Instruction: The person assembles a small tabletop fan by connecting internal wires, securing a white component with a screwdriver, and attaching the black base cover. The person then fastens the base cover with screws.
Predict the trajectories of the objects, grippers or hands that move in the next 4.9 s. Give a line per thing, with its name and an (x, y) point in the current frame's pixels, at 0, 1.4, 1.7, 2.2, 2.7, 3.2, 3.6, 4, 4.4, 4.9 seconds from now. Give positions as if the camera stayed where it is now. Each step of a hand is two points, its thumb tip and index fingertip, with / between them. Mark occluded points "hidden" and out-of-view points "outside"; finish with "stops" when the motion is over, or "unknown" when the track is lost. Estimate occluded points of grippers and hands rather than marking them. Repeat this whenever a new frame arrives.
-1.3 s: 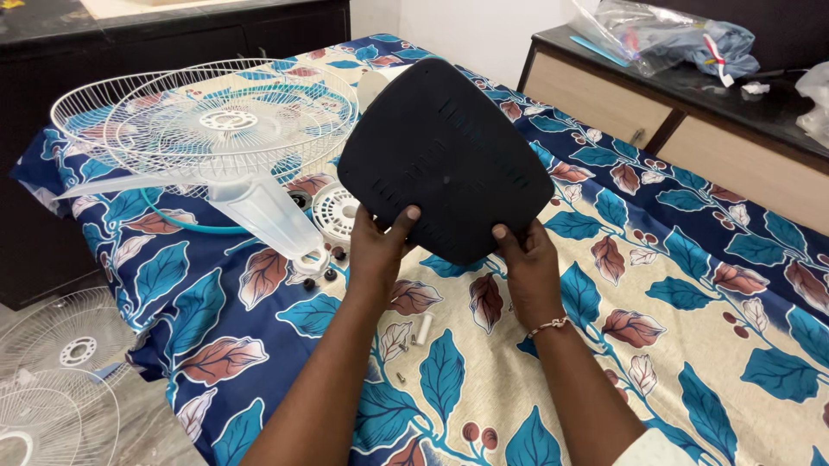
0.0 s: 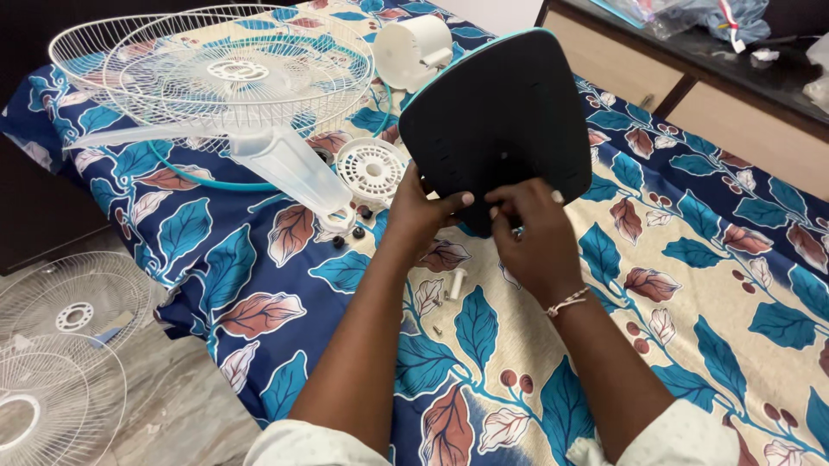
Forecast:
fan base with black cover: (499, 129) (464, 136) stops
left hand: (469, 197)/(441, 156) (329, 244)/(318, 228) (312, 238)/(314, 218) (305, 224)/(300, 224) (319, 236)/(311, 232) (367, 215)/(352, 220) (326, 227)/(317, 228) (302, 215)/(297, 219) (286, 219)/(282, 211) (332, 233)/(333, 228)
right hand: (497, 212)/(495, 197) (503, 241)/(505, 218) (500, 240)/(503, 218) (498, 241)/(501, 219) (500, 241)/(500, 220) (499, 240)/(502, 220) (498, 238)/(500, 220) (498, 242)/(497, 226) (479, 248)/(476, 236) (386, 252)/(376, 226)

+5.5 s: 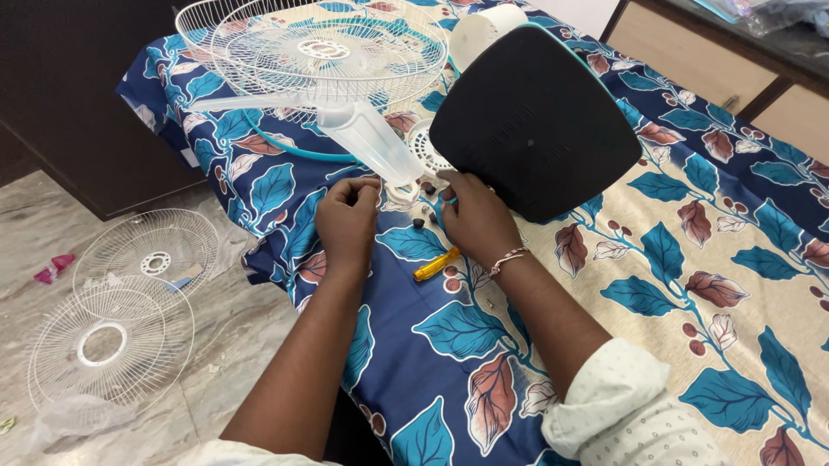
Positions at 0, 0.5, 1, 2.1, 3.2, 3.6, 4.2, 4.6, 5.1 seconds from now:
small black rubber foot: hidden hidden hidden hidden hidden (497, 174) (511, 165) (510, 167) hidden
small metal screw: hidden hidden hidden hidden hidden (499, 168) (514, 158) (513, 162) (512, 167)
left hand: (372, 187)/(377, 184) (373, 187)/(378, 183) (380, 189)/(384, 184) (409, 204)/(413, 195) (446, 206)/(447, 195) (498, 181)/(495, 162) (511, 167)/(510, 157) stops
right hand: (448, 206)/(442, 185) (442, 209)/(433, 208) (448, 226)/(437, 220) (463, 217)/(458, 209) (487, 197)/(492, 200) (506, 170)/(501, 174) (521, 164)/(517, 161) stops

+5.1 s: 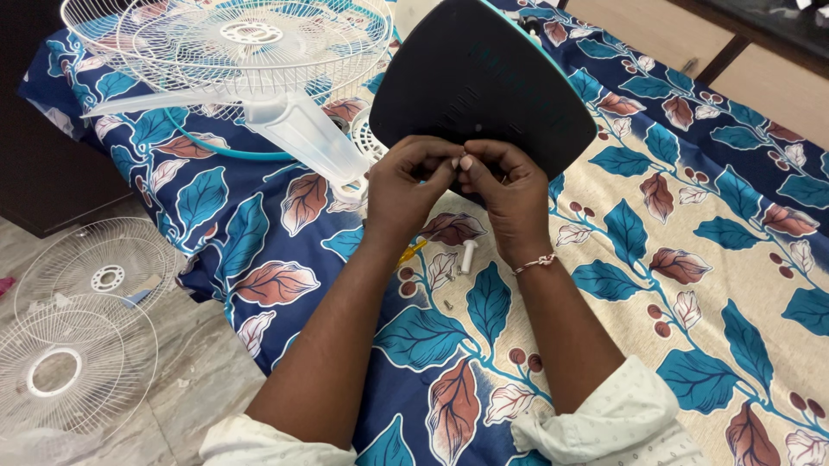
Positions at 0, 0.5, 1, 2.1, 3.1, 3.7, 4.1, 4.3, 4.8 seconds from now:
fan base with black cover: (482, 93) (482, 93) (479, 115) (491, 114) (474, 115) (501, 118) (499, 122) (501, 122) (469, 141)
yellow screwdriver: (411, 251) (411, 251) (411, 251) (411, 251) (411, 251) (411, 251) (392, 274) (398, 252) (489, 97)
small metal screw: (460, 160) hidden hidden (484, 23) (480, 17) hidden hidden hidden hidden
left hand: (455, 162)/(457, 152) (409, 108)/(411, 94) (450, 62)/(432, 14) (488, 55)/outside (474, 25)/outside (487, 30)/outside (489, 29)/(486, 4) (487, 34)/(487, 7) (485, 40)/(489, 19)
right hand: (465, 162)/(467, 148) (463, 160)/(463, 151) (471, 158)/(474, 150) (488, 32)/(496, 18) (484, 23)/(497, 13) (401, 232)/(393, 216) (400, 291)/(384, 271) (406, 277)/(386, 247) (475, 106)/(495, 78)

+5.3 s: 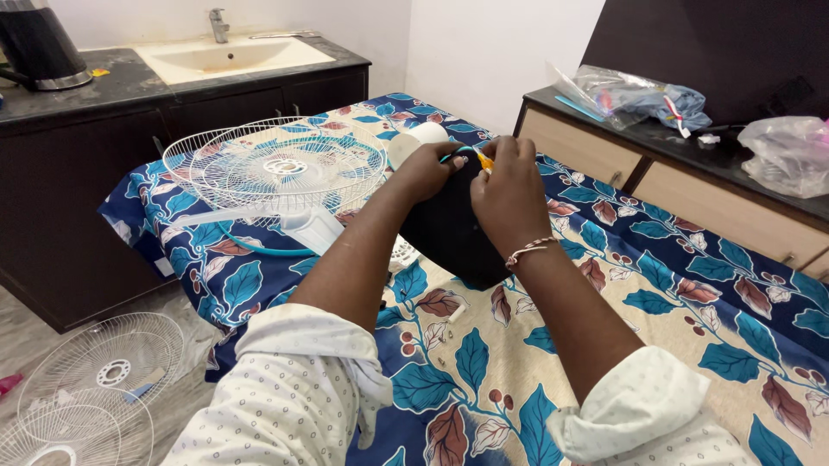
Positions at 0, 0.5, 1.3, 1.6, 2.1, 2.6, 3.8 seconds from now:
yellow screwdriver: (486, 162) (484, 179) (485, 179) (486, 180) (484, 179) (478, 178) (484, 167)
right hand: (483, 172)/(492, 150) (477, 186)/(488, 175) (479, 185)/(487, 177) (481, 184)/(487, 177) (480, 186)/(488, 176) (479, 183)/(484, 184) (482, 171)/(500, 169)

